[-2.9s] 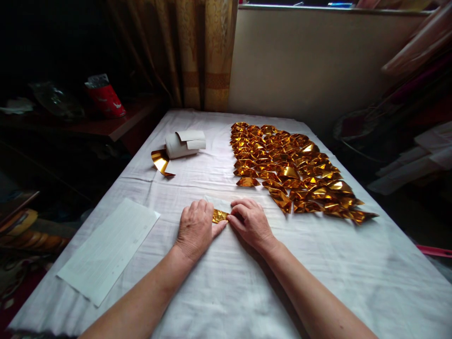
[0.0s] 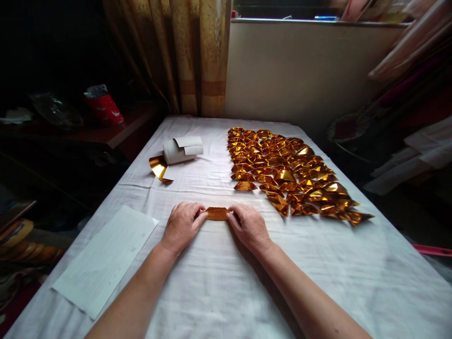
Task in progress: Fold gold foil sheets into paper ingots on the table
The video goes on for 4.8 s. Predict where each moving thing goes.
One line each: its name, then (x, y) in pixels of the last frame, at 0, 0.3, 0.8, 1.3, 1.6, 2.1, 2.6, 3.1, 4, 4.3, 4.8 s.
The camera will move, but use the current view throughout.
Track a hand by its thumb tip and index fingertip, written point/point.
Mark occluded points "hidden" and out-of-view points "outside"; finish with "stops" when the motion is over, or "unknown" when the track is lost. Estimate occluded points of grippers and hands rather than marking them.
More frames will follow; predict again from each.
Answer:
gold foil sheet folded into an ingot: (217, 214) (216, 213) (215, 212) (217, 213) (215, 212) (221, 212) (219, 214) (222, 218) (226, 218) (230, 210) (223, 214)
left hand: (205, 214)/(204, 213) (204, 213)/(203, 211) (203, 213)/(206, 209) (201, 214)/(207, 211) (192, 217)/(199, 211) (221, 231)/(217, 208) (213, 218)/(212, 207) (218, 219)/(220, 210) (218, 215)/(223, 214) (218, 214)/(224, 215) (213, 220)/(221, 220)
right hand: (229, 213)/(228, 215) (229, 211)/(229, 212) (224, 217)/(219, 206) (226, 233)/(225, 211) (226, 233)/(225, 211) (225, 233)/(225, 212) (229, 228)/(226, 214) (231, 230)/(225, 217) (247, 227)/(230, 210) (245, 221)/(232, 208) (233, 224)/(232, 227)

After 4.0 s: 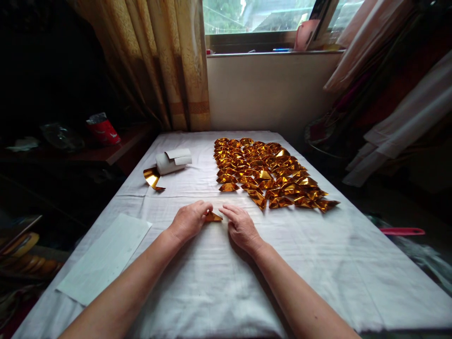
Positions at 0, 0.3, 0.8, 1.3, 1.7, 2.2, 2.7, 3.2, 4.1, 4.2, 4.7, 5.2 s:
left hand: (205, 214)/(210, 213) (205, 213)/(211, 214) (200, 218)/(208, 218) (204, 233)/(210, 224) (205, 234)/(212, 226) (205, 234)/(213, 225) (206, 234)/(214, 226) (206, 235)/(214, 228) (203, 230)/(204, 226) (204, 225)/(202, 225) (201, 223)/(204, 218) (195, 221)/(200, 222)
right hand: (232, 223)/(217, 210) (230, 218)/(218, 207) (218, 221)/(219, 224) (215, 226)/(214, 230) (220, 221)/(219, 222) (216, 218)/(219, 221) (215, 220)/(219, 221) (218, 217)/(219, 219) (226, 208)/(223, 201) (227, 210)/(224, 205) (229, 207)/(226, 204) (219, 215)/(214, 215)

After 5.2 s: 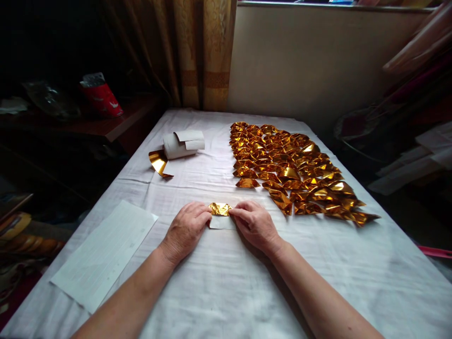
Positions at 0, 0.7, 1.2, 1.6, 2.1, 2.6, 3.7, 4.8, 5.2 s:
left hand: (207, 219)/(212, 221) (216, 226)/(212, 223) (219, 229)/(214, 222) (220, 225)/(215, 220) (226, 225)/(215, 219) (227, 224)/(216, 218) (228, 223)/(216, 217) (205, 220)/(209, 219) (206, 219)/(208, 218)
right hand: (235, 215)/(228, 214) (238, 228)/(231, 220) (233, 217)/(234, 216) (230, 214)/(231, 215) (237, 222)/(233, 227) (234, 217)/(233, 219) (237, 214)/(233, 216) (227, 229)/(226, 219) (224, 227)/(227, 218)

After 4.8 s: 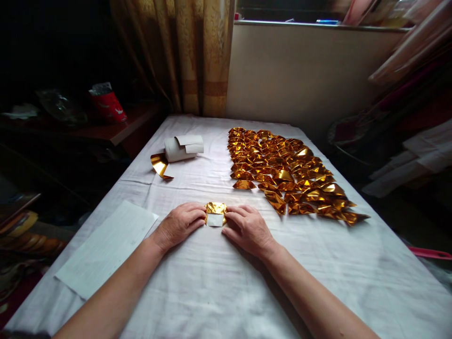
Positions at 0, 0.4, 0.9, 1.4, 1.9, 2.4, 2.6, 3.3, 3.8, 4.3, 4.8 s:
left hand: (204, 219)/(207, 219) (204, 219)/(206, 217) (207, 221)/(206, 218) (205, 211)/(206, 212) (205, 209)/(205, 210) (204, 205)/(206, 204) (206, 207)/(210, 207) (203, 208)/(209, 205) (198, 213)/(206, 206) (206, 209)/(204, 208) (204, 205)/(201, 208)
right hand: (224, 229)/(223, 219) (221, 226)/(224, 218) (221, 220)/(224, 217) (224, 219)/(224, 216) (229, 211)/(226, 213) (229, 207)/(228, 208) (229, 207)/(225, 205) (220, 225)/(220, 206) (223, 223)/(223, 205) (224, 213)/(221, 208) (230, 207)/(229, 210)

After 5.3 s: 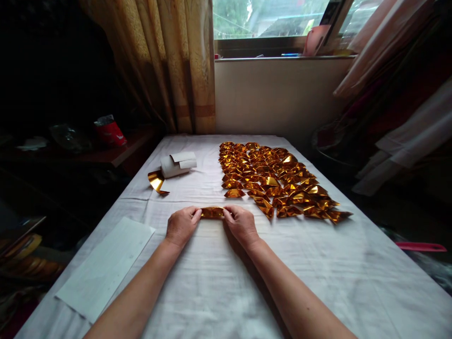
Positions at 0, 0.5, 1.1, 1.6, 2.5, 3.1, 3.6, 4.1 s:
gold foil sheet folded into an ingot: (213, 213) (218, 211) (238, 204) stops
left hand: (199, 211)/(199, 214) (207, 210)/(208, 213) (228, 204)/(225, 207) (215, 209)/(213, 213) (193, 207)/(195, 213) (188, 198)/(191, 202) (188, 191)/(193, 197) (184, 189)/(189, 194)
right hand: (225, 210)/(221, 212) (232, 209)/(229, 209) (249, 201)/(248, 200) (239, 212)/(237, 216) (222, 220)/(221, 223) (209, 215)/(208, 217) (214, 210)/(210, 210) (210, 212)/(206, 213)

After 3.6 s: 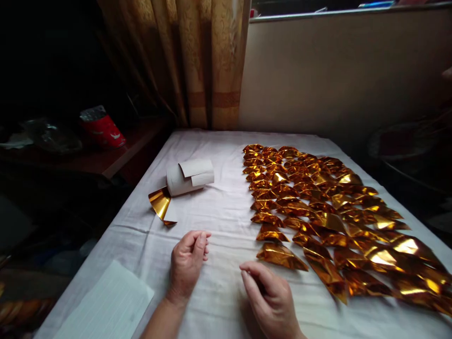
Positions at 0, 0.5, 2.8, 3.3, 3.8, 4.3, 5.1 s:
curled stack of white-backed foil sheets: (190, 176) (190, 176) hidden (187, 183) (191, 238) (184, 257) (187, 261)
right hand: (245, 274)/(239, 274) (239, 279)/(232, 278) (235, 270)/(230, 272) (240, 253)/(242, 224) (195, 224)/(213, 203) (193, 254)/(204, 221) (193, 262)/(203, 234)

